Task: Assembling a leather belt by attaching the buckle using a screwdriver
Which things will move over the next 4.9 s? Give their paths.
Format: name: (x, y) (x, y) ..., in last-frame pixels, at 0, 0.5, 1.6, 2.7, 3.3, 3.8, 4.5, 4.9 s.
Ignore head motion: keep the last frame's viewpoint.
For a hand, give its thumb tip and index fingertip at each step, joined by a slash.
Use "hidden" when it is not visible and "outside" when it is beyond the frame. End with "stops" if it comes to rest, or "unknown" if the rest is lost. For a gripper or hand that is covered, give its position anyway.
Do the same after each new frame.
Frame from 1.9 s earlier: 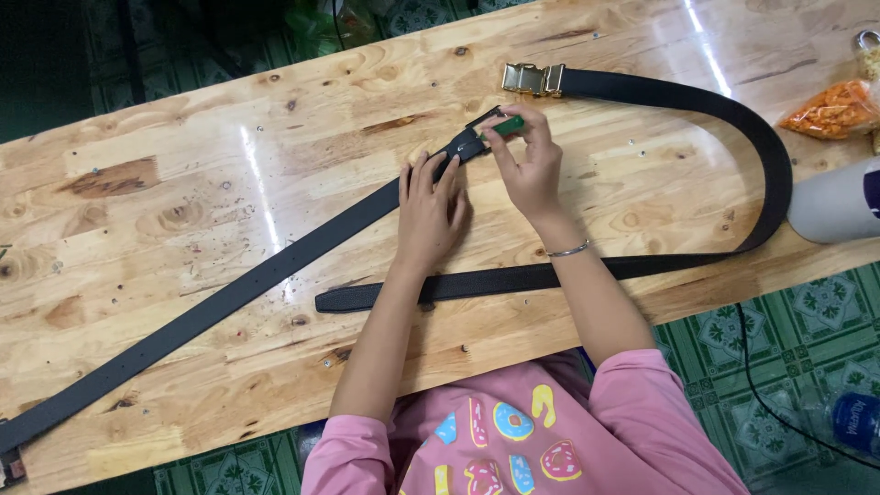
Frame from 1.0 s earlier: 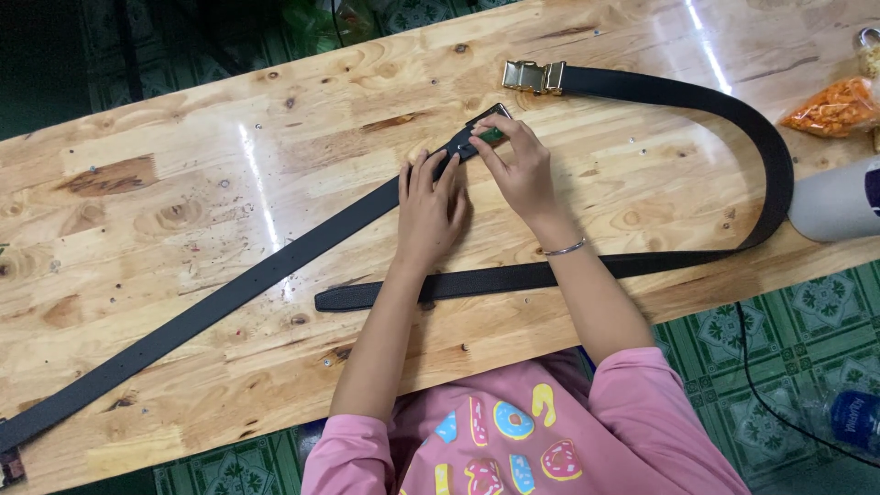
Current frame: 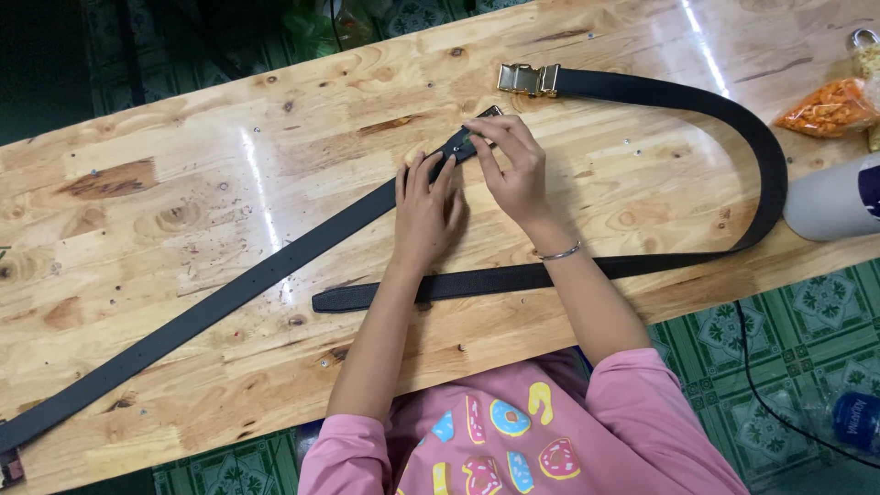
right hand: (474, 136)/(465, 124) (469, 138)/(471, 127) (483, 129)/(488, 109) (480, 139)/(467, 123) (472, 139)/(475, 117) (477, 135)/(471, 121) (484, 134)/(491, 97) (490, 134)/(488, 104)

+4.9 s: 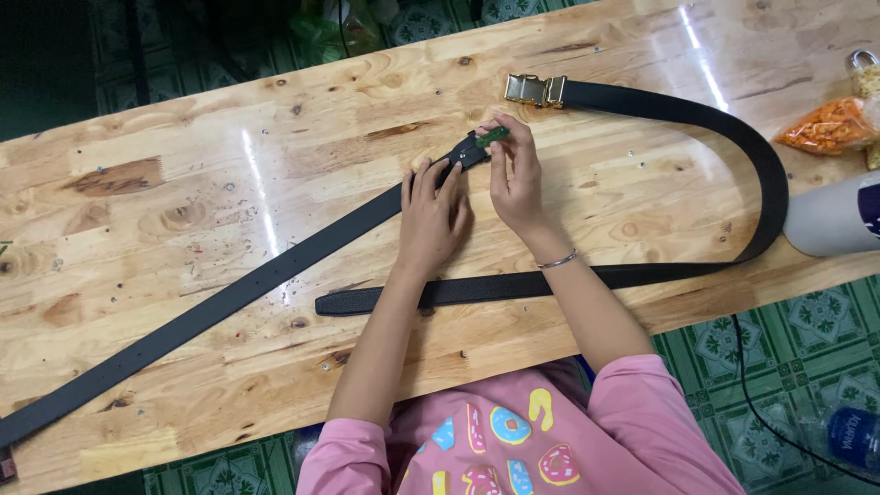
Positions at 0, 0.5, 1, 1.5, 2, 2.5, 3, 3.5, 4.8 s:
left hand: (463, 198)/(460, 165) (463, 199)/(460, 166) (463, 198)/(460, 167) (463, 201)/(461, 167) (464, 202)/(463, 166) (463, 200)/(462, 163) (463, 202)/(460, 164) (462, 202)/(461, 166) (444, 185)/(444, 145)
right hand: (498, 143)/(497, 113) (495, 145)/(488, 120) (473, 149)/(471, 130) (491, 139)/(488, 125) (484, 142)/(495, 115) (487, 139)/(493, 112) (480, 143)/(487, 117) (485, 145)/(494, 118) (492, 140)/(496, 110)

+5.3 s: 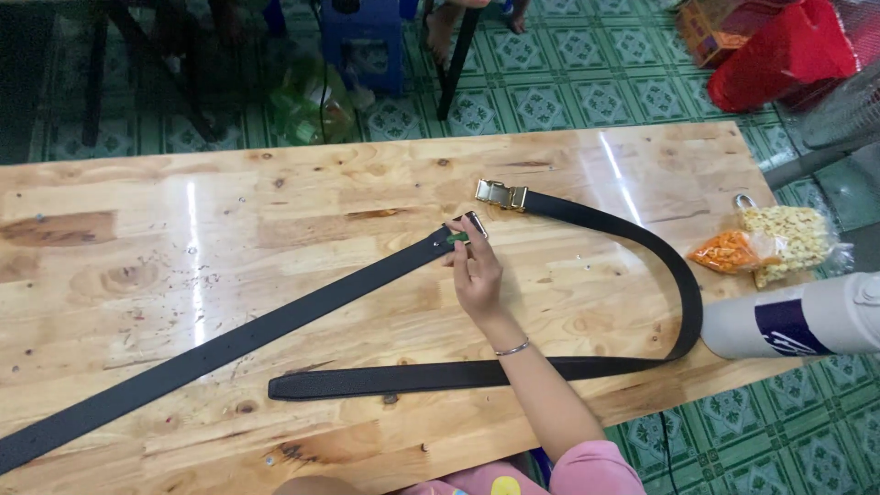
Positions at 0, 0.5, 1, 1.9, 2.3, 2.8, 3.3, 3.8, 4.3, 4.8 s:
left hand: (480, 306)/(500, 270) (396, 234)/(406, 220) (469, 293)/(481, 267) (442, 281)/(426, 242) (434, 268)/(427, 245) (432, 268)/(435, 246) stops

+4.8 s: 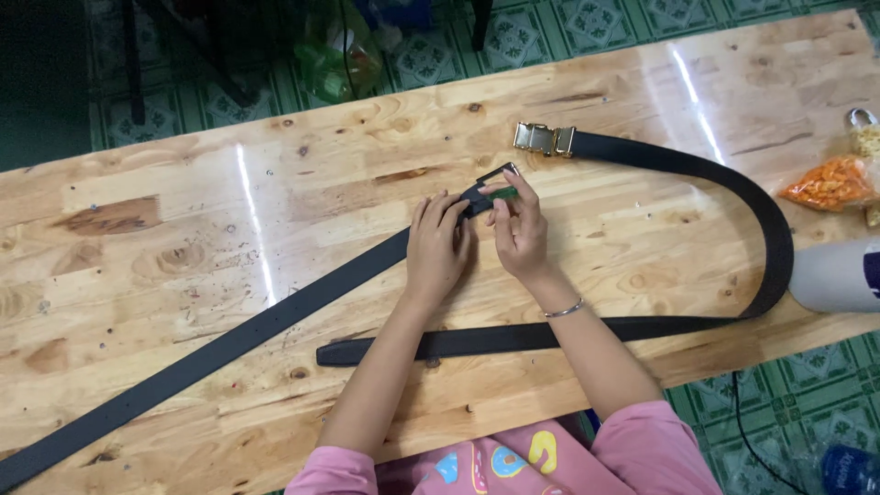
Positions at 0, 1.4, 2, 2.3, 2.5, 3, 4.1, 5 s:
right hand: (500, 198)/(507, 167) (500, 199)/(501, 169) (490, 198)/(492, 176) (489, 197)/(494, 180) (494, 198)/(500, 181) (497, 197)/(502, 179) (499, 197)/(510, 173) (508, 198)/(513, 165)

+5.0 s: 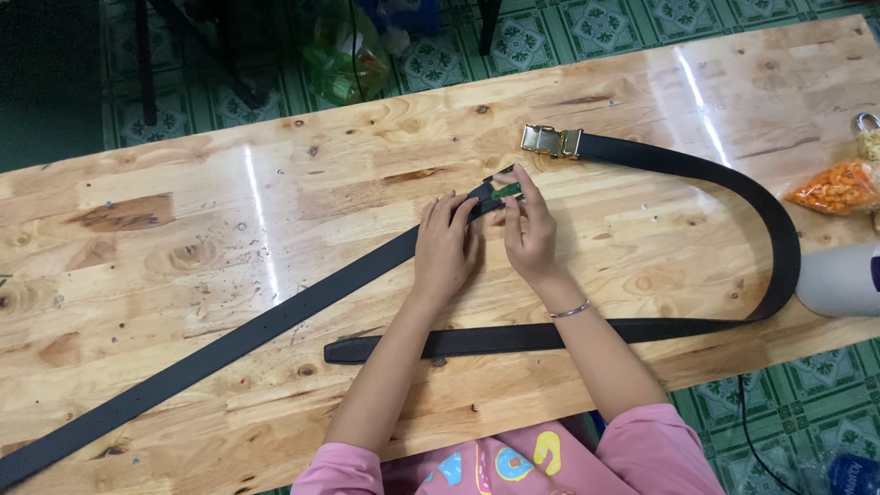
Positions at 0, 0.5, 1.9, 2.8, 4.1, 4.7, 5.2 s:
right hand: (515, 201)/(520, 168) (511, 200)/(518, 165) (509, 201)/(512, 172) (514, 202)/(526, 163) (504, 204)/(501, 179) (505, 202)/(501, 175) (504, 200)/(517, 167)

